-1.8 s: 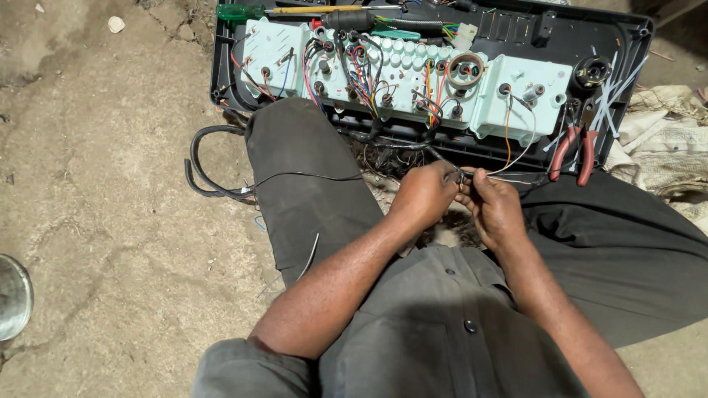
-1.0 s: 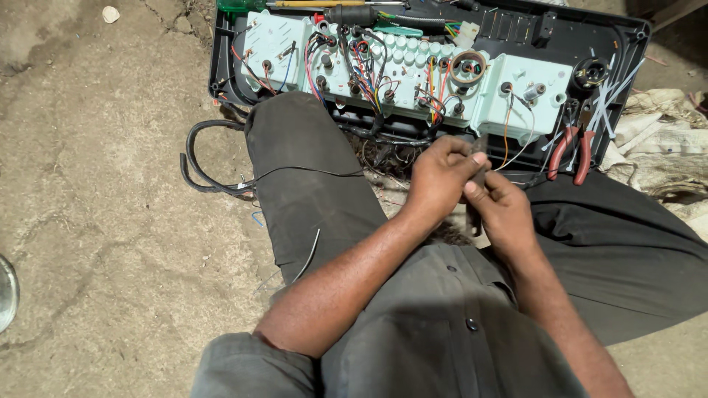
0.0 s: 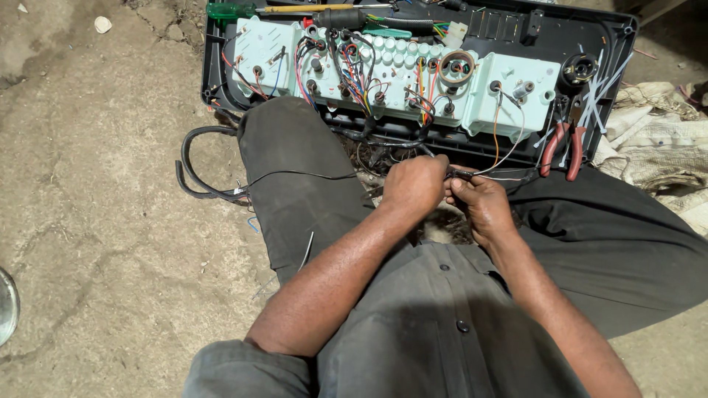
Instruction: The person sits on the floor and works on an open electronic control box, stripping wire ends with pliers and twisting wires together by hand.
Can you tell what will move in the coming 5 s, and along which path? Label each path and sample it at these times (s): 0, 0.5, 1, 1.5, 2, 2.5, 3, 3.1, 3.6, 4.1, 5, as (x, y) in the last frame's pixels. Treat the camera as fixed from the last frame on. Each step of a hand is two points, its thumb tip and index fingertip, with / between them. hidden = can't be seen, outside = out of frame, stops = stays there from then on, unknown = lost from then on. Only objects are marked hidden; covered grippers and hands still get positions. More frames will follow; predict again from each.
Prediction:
bundle of wires with black sleeve: (457, 174) (459, 173) (457, 176) (458, 175) (462, 175) (463, 175) (463, 173) (464, 173) (464, 174) (465, 174) (473, 168)
left hand: (446, 179)/(436, 174) (446, 170)/(447, 164) (435, 173)/(447, 165) (442, 171)/(452, 164) (451, 173)/(456, 166) (452, 174)/(459, 165) (454, 178)/(458, 167) (455, 179)/(458, 167) (459, 181)/(458, 167) (459, 179)/(460, 167) (464, 170)/(465, 161)
right hand: (454, 182)/(449, 171) (455, 181)/(446, 177) (475, 171)/(461, 175) (478, 172)/(463, 175) (478, 172)/(462, 173) (472, 175)/(462, 172) (458, 179)/(455, 172) (457, 180)/(454, 172) (455, 180)/(453, 173) (454, 181)/(453, 174) (459, 178)/(459, 166)

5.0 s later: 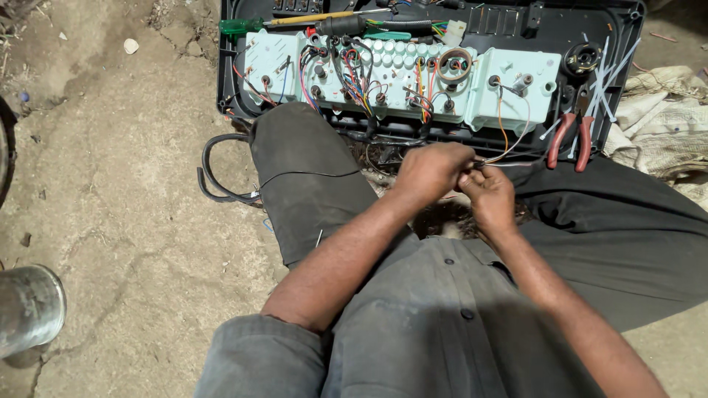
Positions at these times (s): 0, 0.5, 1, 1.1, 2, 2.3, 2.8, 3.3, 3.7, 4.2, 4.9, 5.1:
bundle of wires with black sleeve: (475, 165) (473, 166) (474, 165) (475, 166) (455, 172) (460, 171) (458, 171) (456, 171) (458, 171) (465, 170) (468, 169) (474, 168)
left hand: (465, 166)/(465, 158) (467, 165)/(467, 157) (473, 164)/(467, 157) (472, 164)/(466, 157) (461, 136)/(461, 124) (443, 167)/(450, 161) (436, 168)/(450, 161) (439, 167)/(451, 162) (439, 169)/(451, 162) (449, 173)/(453, 169) (466, 170)/(464, 162) (470, 167)/(469, 160)
right hand: (462, 176)/(462, 163) (462, 175)/(459, 169) (460, 175)/(462, 182) (461, 175)/(462, 183) (465, 177)/(459, 172) (473, 168)/(469, 174) (479, 171)/(471, 170) (478, 172)/(470, 171) (482, 172)/(472, 171) (477, 171)/(470, 172) stops

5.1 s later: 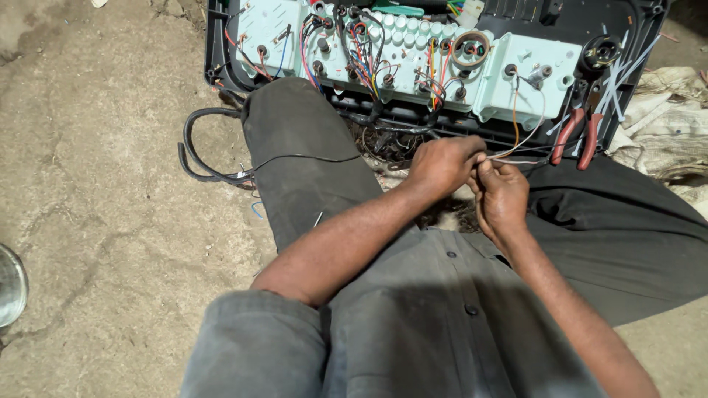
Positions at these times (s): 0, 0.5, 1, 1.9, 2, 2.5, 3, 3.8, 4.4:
bundle of wires with black sleeve: (483, 157) (471, 158) (470, 157) (464, 155) (465, 155) (465, 156) (466, 155) (473, 156) (473, 157)
left hand: (481, 156)/(479, 147) (451, 156)/(458, 151) (450, 157)/(455, 152) (455, 160)/(450, 156) (456, 160)/(451, 155) (456, 160)/(453, 155) (456, 159)/(453, 154) (465, 162)/(464, 151) (469, 157)/(466, 148)
right hand: (484, 158)/(476, 159) (490, 158)/(481, 156) (491, 158)/(478, 158) (463, 162)/(453, 162) (464, 162)/(456, 161) (466, 161)/(456, 166) (468, 160)/(457, 163) (469, 163)/(461, 161) (469, 163)/(462, 159)

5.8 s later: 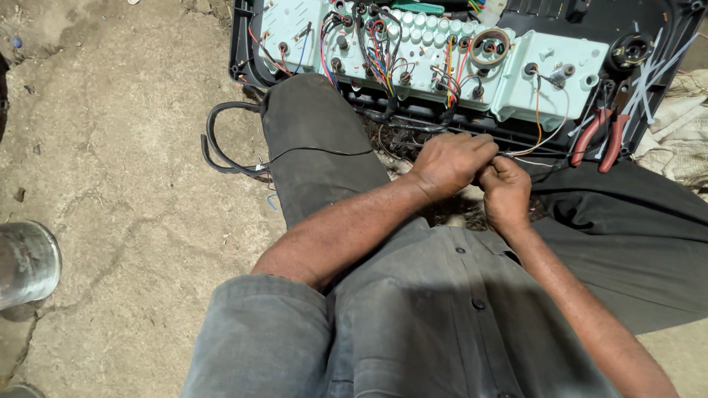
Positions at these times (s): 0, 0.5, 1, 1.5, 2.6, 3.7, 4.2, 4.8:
bundle of wires with black sleeve: (496, 155) (493, 157) (488, 158) (495, 156) (486, 159) (479, 161) (470, 157) (473, 154)
flat metal wire stripper: hidden (491, 141) (479, 142) (489, 142) (485, 131) (507, 117) (501, 102) (442, 165)
left hand: (482, 164)/(484, 154) (494, 142)/(490, 133) (486, 157)/(484, 127) (487, 154)/(484, 145) (488, 145)/(481, 138) (519, 139)/(507, 130) (517, 118)/(505, 120) (464, 149)/(461, 143)
right hand: (480, 164)/(474, 163) (474, 165)/(468, 168) (495, 155)/(488, 158) (499, 156)/(492, 155) (487, 160)/(484, 160) (490, 156)/(483, 159) (485, 161)/(478, 162) (493, 157)/(494, 150)

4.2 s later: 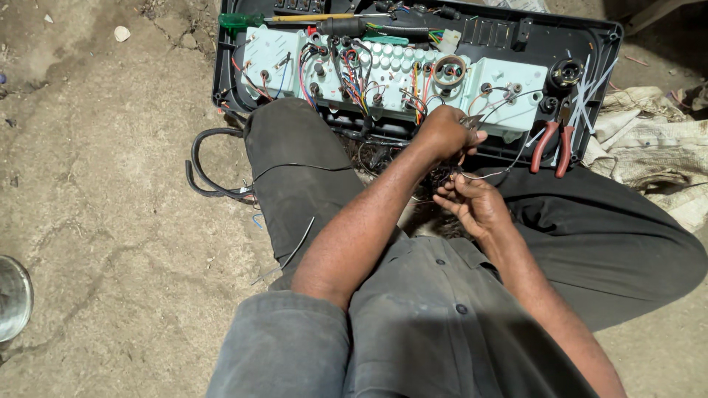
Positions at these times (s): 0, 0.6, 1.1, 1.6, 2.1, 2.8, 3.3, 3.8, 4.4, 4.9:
bundle of wires with black sleeve: (446, 175) (448, 172) (448, 170) (444, 170) (446, 171) (428, 176) stops
flat metal wire stripper: (468, 125) (421, 183) (433, 188) (433, 171) (430, 171) (400, 145) hidden hidden hidden hidden
left hand: (484, 138)/(473, 141) (440, 168)/(436, 162) (452, 178)/(449, 165) (451, 177)/(448, 177) (439, 176)/(437, 175) (420, 148)/(412, 140) (415, 159)/(421, 140) (420, 174)/(425, 164) (421, 171)/(422, 171) (416, 169)/(421, 168)
right hand: (459, 178)/(453, 179) (466, 173)/(466, 168) (460, 174)/(458, 177) (460, 165)/(456, 165) (466, 161)/(458, 164) (432, 185)/(433, 176) (432, 189)/(431, 177) (449, 174)/(434, 179) (430, 189)/(427, 179) (428, 188)/(425, 181)

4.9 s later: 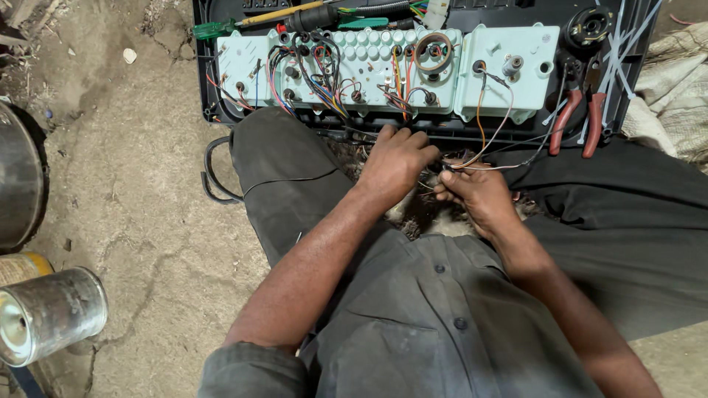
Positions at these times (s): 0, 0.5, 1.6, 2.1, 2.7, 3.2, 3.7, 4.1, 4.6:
bundle of wires with black sleeve: (441, 166) (448, 166) (452, 181) (454, 163) (450, 174) (451, 160) (444, 159) stops
left hand: (423, 161)/(429, 159) (433, 167)/(434, 163) (433, 180)/(432, 178) (435, 170)/(437, 162) (438, 177)/(443, 171) (431, 160)/(443, 155) (422, 151)/(427, 147) (430, 159)/(435, 154) (422, 152)/(425, 149)

